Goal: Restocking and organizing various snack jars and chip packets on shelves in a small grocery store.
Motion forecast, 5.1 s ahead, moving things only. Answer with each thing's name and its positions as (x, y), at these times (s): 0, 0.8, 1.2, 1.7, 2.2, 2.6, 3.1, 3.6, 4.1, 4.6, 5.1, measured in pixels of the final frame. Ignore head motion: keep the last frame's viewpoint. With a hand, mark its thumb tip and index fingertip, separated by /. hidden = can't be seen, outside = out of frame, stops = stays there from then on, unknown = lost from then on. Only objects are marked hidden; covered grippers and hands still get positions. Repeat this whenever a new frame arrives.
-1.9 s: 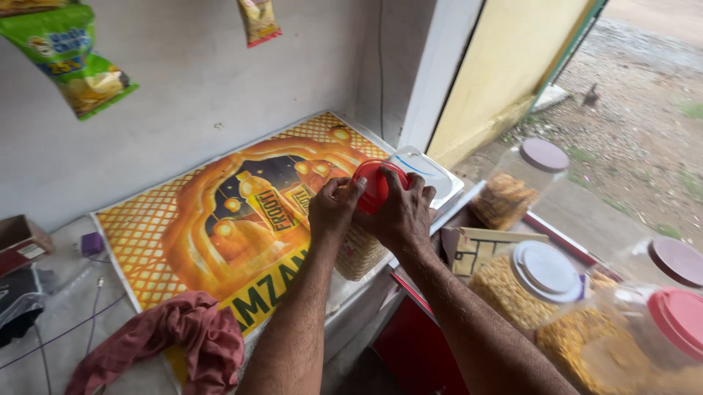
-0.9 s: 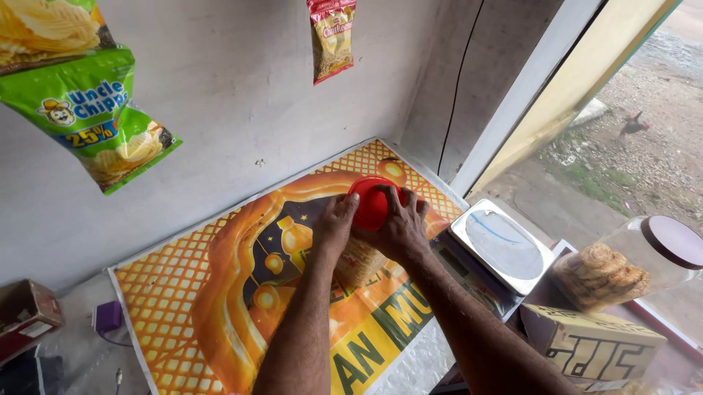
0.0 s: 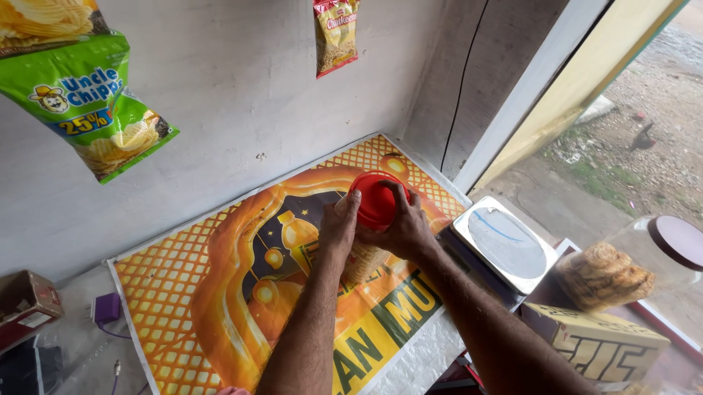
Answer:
square snack jar with red handled lid: (369, 230) (407, 138) (404, 129) (403, 127) (403, 127) (400, 125) (401, 123) (406, 115) (418, 127) stops
left hand: (358, 189)/(344, 202) (411, 110)/(378, 120) (409, 106)/(386, 108) (406, 102)/(385, 104) (404, 102)/(382, 103) (402, 99)/(380, 101) (401, 96)/(377, 97) (401, 106)/(377, 100) (425, 146)/(404, 130) (493, 215)/(474, 196) (609, 285)/(587, 265)
right hand: (358, 238)/(381, 182) (397, 135)/(423, 95) (394, 125)/(421, 88) (392, 126)/(418, 90) (391, 126)/(417, 91) (389, 125)/(414, 90) (389, 124)/(414, 88) (400, 126)/(425, 92) (428, 164)/(449, 127) (494, 237)/(515, 207) (623, 304)/(628, 284)

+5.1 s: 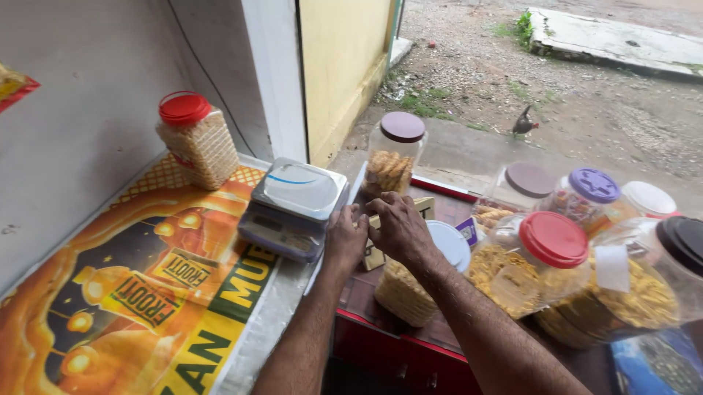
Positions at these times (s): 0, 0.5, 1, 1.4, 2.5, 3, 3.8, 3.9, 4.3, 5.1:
snack jar with white handled lid: (422, 276) (413, 262) (403, 250) (405, 247) (351, 195) (215, 186) (107, 176) (114, 179) (128, 187) (139, 188)
left hand: (368, 216)/(356, 207) (399, 211)/(399, 215) (382, 212)/(380, 212) (391, 211)/(379, 209) (307, 149)/(308, 150) (179, 146)/(176, 153) (91, 156)/(80, 179) (99, 164)/(85, 189) (106, 167)/(87, 181) (120, 170)/(84, 172)
right hand: (368, 227)/(370, 210) (402, 238)/(414, 212) (385, 247)/(401, 200) (388, 236)/(428, 200) (318, 174)/(378, 117) (191, 169)/(231, 110) (93, 170)/(100, 125) (98, 175)/(100, 130) (118, 183)/(104, 146) (127, 183)/(125, 149)

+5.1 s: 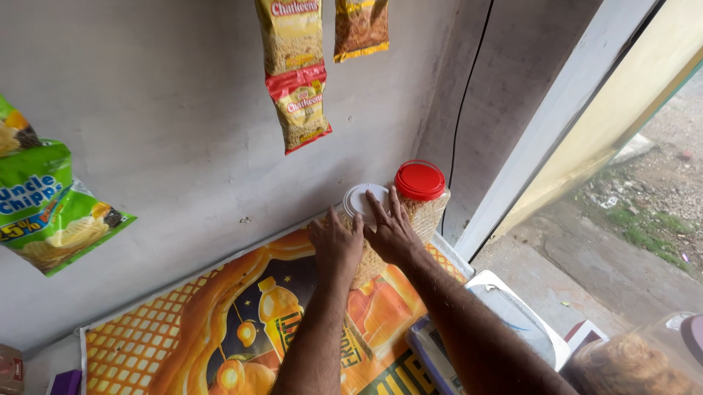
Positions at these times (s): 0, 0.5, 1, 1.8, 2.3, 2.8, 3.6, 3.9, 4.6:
snack jar with white handled lid: (364, 233) (362, 230) (379, 245) stops
left hand: (359, 213)/(328, 201) (367, 254)/(351, 217) (398, 293)/(389, 255) (458, 344)/(451, 310) outside/(598, 387) outside outside outside outside
right hand: (356, 224)/(366, 189) (365, 260)/(381, 211) (398, 303)/(416, 249) (473, 375)/(491, 319) outside outside outside outside outside

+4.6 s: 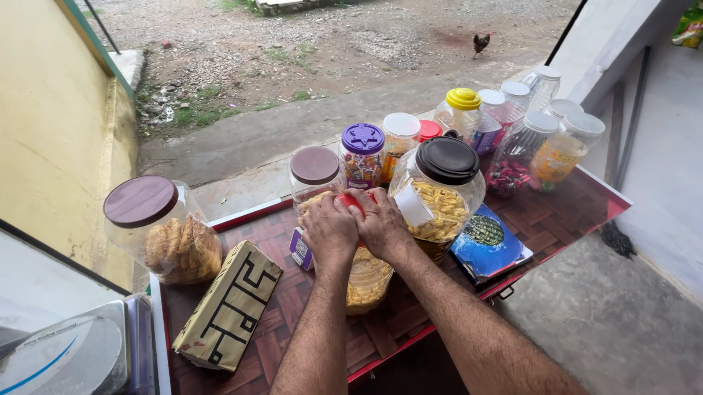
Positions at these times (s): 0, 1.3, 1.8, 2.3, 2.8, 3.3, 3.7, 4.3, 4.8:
round snack jar with red lid: (360, 258) (387, 244) (385, 248) (384, 256) (384, 257) (392, 269) (399, 282) (343, 357) outside
left hand: (338, 199)/(332, 199) (359, 194)/(345, 197) (358, 198)/(342, 201) (360, 208)/(340, 208) (358, 219)/(322, 229) (365, 244)/(327, 243) (357, 261)/(315, 256) (253, 348)/(198, 331) outside
right hand: (352, 209)/(349, 193) (373, 201)/(369, 182) (371, 205)/(368, 185) (372, 218)/(372, 191) (373, 234)/(398, 198) (390, 255)/(410, 207) (392, 248)/(404, 204) (328, 304)/(328, 228) outside

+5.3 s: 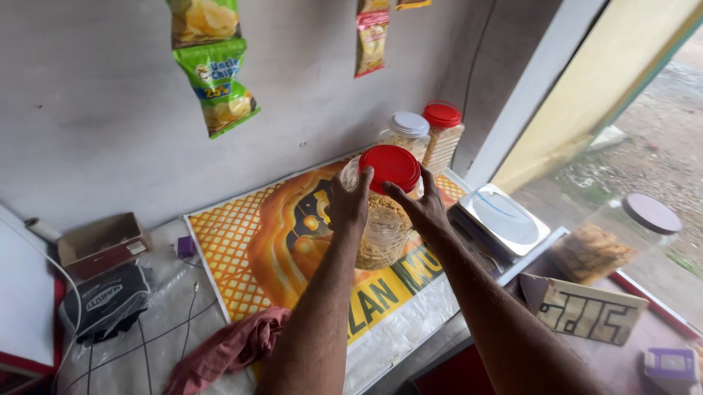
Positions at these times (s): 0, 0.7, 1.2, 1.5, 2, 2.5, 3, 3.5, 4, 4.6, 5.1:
round snack jar with red lid: (382, 208) (342, 174) (342, 175) (343, 176) (344, 172) (359, 185) stops
left hand: (370, 171)/(337, 173) (334, 148)/(306, 152) (339, 148)/(305, 156) (339, 151)/(305, 157) (339, 160)/(311, 157) (365, 190)/(343, 177) (471, 232)/(459, 222) (656, 325)/(636, 311) outside outside outside
right hand: (388, 190)/(417, 168) (343, 153)/(365, 137) (344, 157)/(363, 138) (343, 155)/(364, 142) (351, 164)/(373, 146) (371, 197)/(390, 164) (473, 251)/(487, 229) (658, 357)/(691, 338) outside outside outside

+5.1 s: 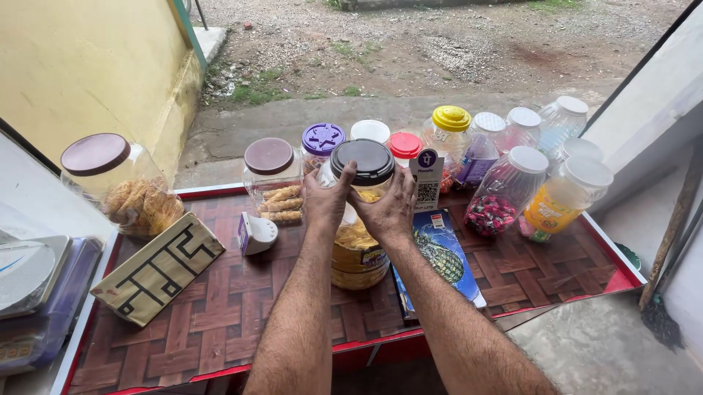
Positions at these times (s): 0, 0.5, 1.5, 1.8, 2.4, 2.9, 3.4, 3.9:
large snack jar with black lid: (360, 214) (359, 221) (68, 354) outside outside outside outside outside
left hand: (357, 167)/(314, 170) (354, 185)/(313, 188) outside outside unknown
right hand: (343, 194)/(399, 162) (342, 213)/(400, 174) outside/(69, 259) outside outside outside unknown

